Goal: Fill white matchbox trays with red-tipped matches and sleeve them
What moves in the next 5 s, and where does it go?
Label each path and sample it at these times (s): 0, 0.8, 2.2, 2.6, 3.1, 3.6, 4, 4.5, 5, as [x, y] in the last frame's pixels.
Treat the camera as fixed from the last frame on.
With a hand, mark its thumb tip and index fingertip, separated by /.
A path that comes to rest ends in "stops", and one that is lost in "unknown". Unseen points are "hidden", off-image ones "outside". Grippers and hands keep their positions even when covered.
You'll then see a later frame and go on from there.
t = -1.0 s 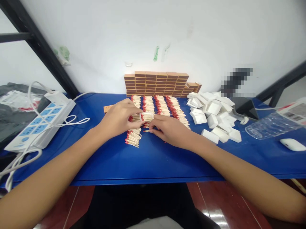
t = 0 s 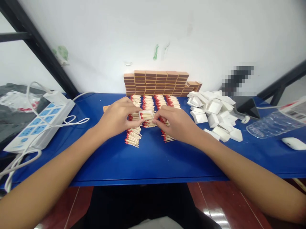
left hand: [143, 120]/[144, 112] [142, 119]/[143, 111] [142, 120]/[143, 113] [143, 122]/[144, 113] [147, 127]/[149, 118] [147, 127]/[149, 118] [145, 121]/[145, 112] [143, 119]/[144, 112] [143, 119]/[143, 112]
right hand: [155, 121]/[156, 122] [153, 127]/[150, 127] [152, 129]/[154, 131] [154, 122]/[156, 123] [155, 119]/[156, 121] [154, 120]/[154, 121] [156, 118]/[157, 119] [157, 125]/[157, 124] [156, 124]/[157, 124]

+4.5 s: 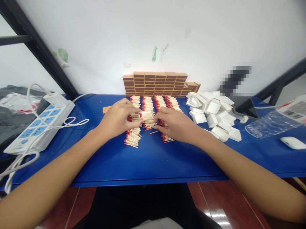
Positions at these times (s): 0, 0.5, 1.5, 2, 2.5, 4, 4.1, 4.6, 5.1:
white matchbox tray: [145, 115] [145, 115] [148, 119] [148, 117] [149, 120] [147, 117] [147, 117] [150, 120] [150, 123]
red-tipped match: [153, 133] [153, 133] [153, 133] [153, 133] [153, 133] [151, 135] [151, 135] [151, 119] hidden
left hand: [143, 120]/[143, 113] [143, 120]/[142, 113] [147, 125]/[147, 116] [145, 122]/[145, 115] [148, 126]/[147, 117] [144, 121]/[144, 116] [144, 121]/[144, 116] [148, 128]/[148, 119] [148, 129]/[149, 121]
right hand: [156, 126]/[157, 124] [155, 125]/[156, 125] [151, 118]/[154, 118] [155, 116]/[155, 115] [155, 120]/[155, 120] [155, 134]/[155, 135] [155, 134]/[157, 135] [156, 119]/[157, 120] [155, 121]/[156, 123]

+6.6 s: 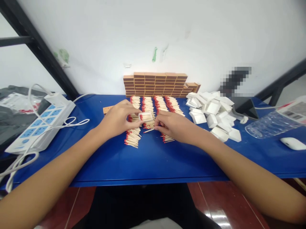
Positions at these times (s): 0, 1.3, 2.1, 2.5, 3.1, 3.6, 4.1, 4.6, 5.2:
white matchbox tray: [146, 116] [150, 122] [147, 116] [148, 120] [150, 122] [146, 115] [147, 117] [150, 121] [151, 117]
left hand: [143, 121]/[143, 114] [148, 129]/[149, 120] [143, 121]/[143, 115] [146, 126]/[146, 118] [148, 129]/[150, 120] [143, 120]/[143, 112] [144, 121]/[144, 114] [148, 128]/[149, 117] [138, 118]/[138, 103]
right hand: [156, 127]/[158, 128] [155, 121]/[155, 123] [152, 131]/[153, 133] [157, 118]/[158, 119] [154, 120]/[155, 121] [156, 127]/[157, 127] [156, 123]/[158, 125] [153, 120]/[155, 121] [153, 122]/[154, 114]

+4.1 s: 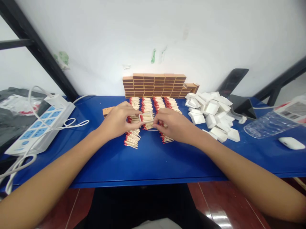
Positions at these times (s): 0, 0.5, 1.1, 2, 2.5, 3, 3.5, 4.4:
white matchbox tray: [147, 118] [150, 122] [150, 118] [158, 107] [157, 105] [158, 106] [160, 99] [157, 104]
brown matchbox sleeve: [128, 78] [128, 78] [128, 78] [128, 78] [125, 75] [123, 74] [131, 95] [144, 99]
left hand: [143, 122]/[143, 115] [148, 128]/[149, 118] [138, 119]/[137, 104] [121, 108]/[116, 99] [131, 81]/[127, 76] [127, 75]/[124, 77] [131, 100]/[129, 96] [138, 106]/[141, 99]
right hand: [155, 124]/[157, 126] [152, 121]/[154, 121] [152, 122]/[153, 114] [157, 111]/[162, 106] [157, 111]/[162, 106] [159, 110]/[162, 104] [160, 104]/[165, 101] [156, 110]/[163, 105]

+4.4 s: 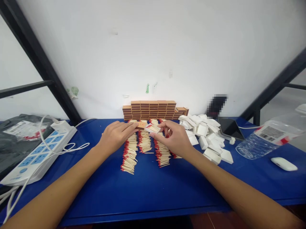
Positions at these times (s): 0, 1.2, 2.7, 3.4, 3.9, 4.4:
brown matchbox sleeve: [141, 125] [141, 130] [107, 133] [109, 133] stops
left hand: [136, 132]/[138, 125] [139, 136]/[139, 123] [107, 137]/[102, 134] [116, 133]/[105, 132] [117, 134]/[106, 131] [116, 130]/[106, 131]
right hand: [151, 135]/[158, 130] [150, 137]/[153, 128] [156, 134]/[154, 135] [156, 134]/[155, 137] stops

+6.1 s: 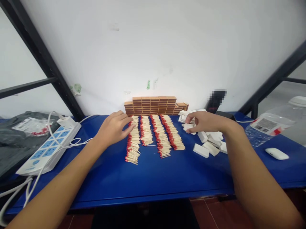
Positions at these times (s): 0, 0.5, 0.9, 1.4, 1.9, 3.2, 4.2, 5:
white matchbox tray: [190, 128] [150, 134] [142, 126] [137, 126] [138, 127] [140, 130] stops
left hand: [134, 124]/[133, 122] [153, 145]/[153, 131] [143, 130]/[140, 123] [139, 131]/[134, 123] [139, 132]/[134, 123] [139, 134]/[136, 125] stops
right hand: [187, 132]/[188, 125] [149, 142]/[144, 132] [152, 132]/[151, 126] [153, 147]/[154, 148] [152, 145]/[153, 146] [153, 144]/[153, 145] [154, 144]/[154, 146] [155, 145]/[156, 148]

